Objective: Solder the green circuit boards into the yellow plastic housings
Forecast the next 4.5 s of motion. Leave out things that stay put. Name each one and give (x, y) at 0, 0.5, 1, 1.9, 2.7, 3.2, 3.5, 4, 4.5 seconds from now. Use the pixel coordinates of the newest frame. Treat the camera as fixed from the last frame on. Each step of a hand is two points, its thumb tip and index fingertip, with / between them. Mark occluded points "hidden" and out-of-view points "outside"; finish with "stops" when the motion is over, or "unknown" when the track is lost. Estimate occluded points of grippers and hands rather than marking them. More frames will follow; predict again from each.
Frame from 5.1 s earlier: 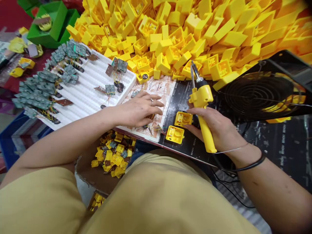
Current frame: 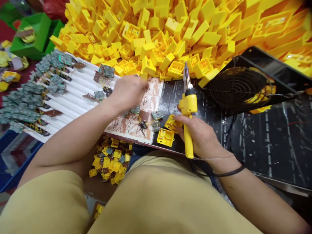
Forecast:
yellow soldering gun: (188, 114) (216, 109) (214, 106) (177, 97) (164, 96) (167, 98) (163, 101) (186, 86) (205, 86)
yellow plastic housing: (172, 123) (173, 129) stops
green circuit board with wires: (135, 110) (135, 110) hidden hidden hidden (159, 110) (155, 116) hidden hidden
green circuit board with wires: (126, 98) (126, 98) (126, 98) (126, 98) (128, 101) (129, 102) (134, 103) hidden hidden
left hand: (145, 88)/(146, 91) (146, 70)/(143, 67) (169, 101)/(166, 102) (134, 117)/(135, 118) (137, 112)/(143, 103) (128, 104)/(129, 104) (129, 92)/(127, 105) (135, 95)/(140, 94) (160, 99)/(163, 99)
right hand: (177, 125)/(173, 118) (190, 124)/(195, 111) (188, 123)/(193, 109) (166, 119)/(164, 106) (149, 114)/(151, 101) (153, 115)/(156, 104) (145, 124)/(148, 109) (165, 101)/(170, 91) (184, 105)/(181, 91)

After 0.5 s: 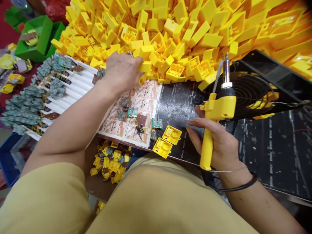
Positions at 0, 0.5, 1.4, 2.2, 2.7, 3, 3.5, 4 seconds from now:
yellow soldering gun: (214, 117) (213, 114) (175, 104) (162, 102) (165, 104) (160, 108) (182, 95) (201, 96)
green circuit board with wires: (132, 112) hidden hidden hidden (157, 115) (151, 122) hidden hidden
green circuit board with wires: (124, 102) (124, 102) (124, 102) (126, 104) (128, 106) (132, 107) hidden hidden
left hand: (145, 73)/(142, 70) (168, 105)/(166, 106) (133, 120)/(134, 121) (135, 116)/(142, 107) (126, 108)/(128, 107) (127, 97)/(125, 109) (133, 100)/(138, 98) (158, 104)/(162, 104)
right hand: (188, 131)/(193, 119) (186, 130)/(190, 117) (164, 124)/(161, 112) (147, 119)/(149, 106) (150, 120)/(154, 109) (142, 130)/(144, 116) (162, 108)/(167, 98) (181, 113)/(177, 101)

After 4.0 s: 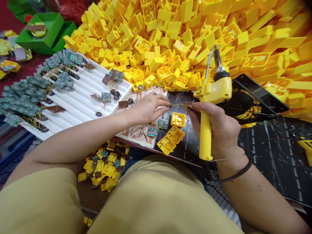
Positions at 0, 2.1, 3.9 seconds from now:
yellow soldering gun: (211, 101) (233, 161) (241, 156)
left hand: (167, 107)/(168, 107) (172, 122)/(170, 123) (169, 117)/(169, 118)
right hand: (190, 115)/(191, 103) (216, 159)/(224, 156) (228, 150)/(240, 142)

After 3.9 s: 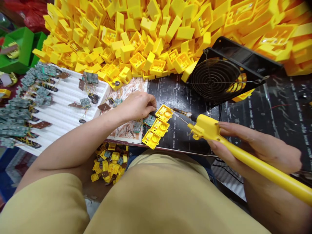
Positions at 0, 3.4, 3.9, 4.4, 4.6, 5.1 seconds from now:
yellow soldering gun: (219, 138) hidden hidden (240, 126) (213, 120) (220, 117)
yellow plastic housing: (151, 139) (135, 151) hidden hidden hidden hidden
yellow plastic housing: (160, 127) (147, 141) hidden hidden hidden hidden
yellow plastic housing: (164, 113) (142, 123) hidden hidden hidden hidden
yellow plastic housing: hidden hidden hidden (164, 120) (165, 122) (188, 122)
yellow plastic housing: hidden hidden hidden (156, 100) (148, 105) (143, 113)
green circuit board with wires: (153, 114) (135, 136) hidden hidden hidden hidden
left hand: (151, 109)/(153, 110) (129, 140)/(136, 137) (125, 89)/(117, 75) (168, 131)/(164, 107) (154, 122)/(154, 110) (159, 120)/(161, 104)

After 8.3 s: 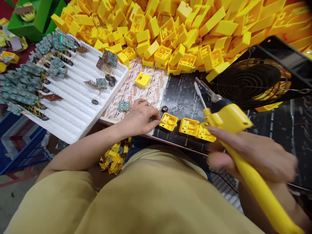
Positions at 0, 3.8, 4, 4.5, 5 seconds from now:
yellow soldering gun: (233, 133) (260, 136) (254, 142) (245, 146) (218, 157)
left hand: (158, 120)/(158, 122) (156, 120)/(156, 122) (153, 117)/(156, 119) (151, 114)/(151, 115) (165, 115)/(163, 117)
right hand: (206, 149)/(206, 130) outside/(268, 125) (269, 137)/(268, 128) (253, 143)/(264, 133) (213, 162)/(216, 153)

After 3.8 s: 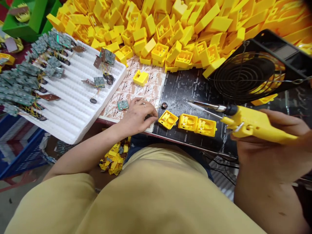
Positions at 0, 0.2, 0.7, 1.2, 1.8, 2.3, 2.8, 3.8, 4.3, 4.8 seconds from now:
yellow soldering gun: (257, 127) (252, 133) (243, 137) (217, 150) (208, 149) (242, 146) (248, 128) (233, 138) (225, 143) (235, 142)
left hand: (155, 117)/(155, 119) (152, 114)/(155, 116) (150, 111)/(150, 113) (164, 112)/(162, 114) (165, 110)/(161, 115) (165, 109)/(163, 112) (154, 99)/(153, 100) (170, 108)/(169, 111) stops
right hand: outside/(265, 116) (266, 126)/(264, 118) (251, 134)/(261, 124) (213, 155)/(216, 146) (208, 153)/(211, 156) (237, 154)/(256, 134) (218, 137)/(219, 126) unknown

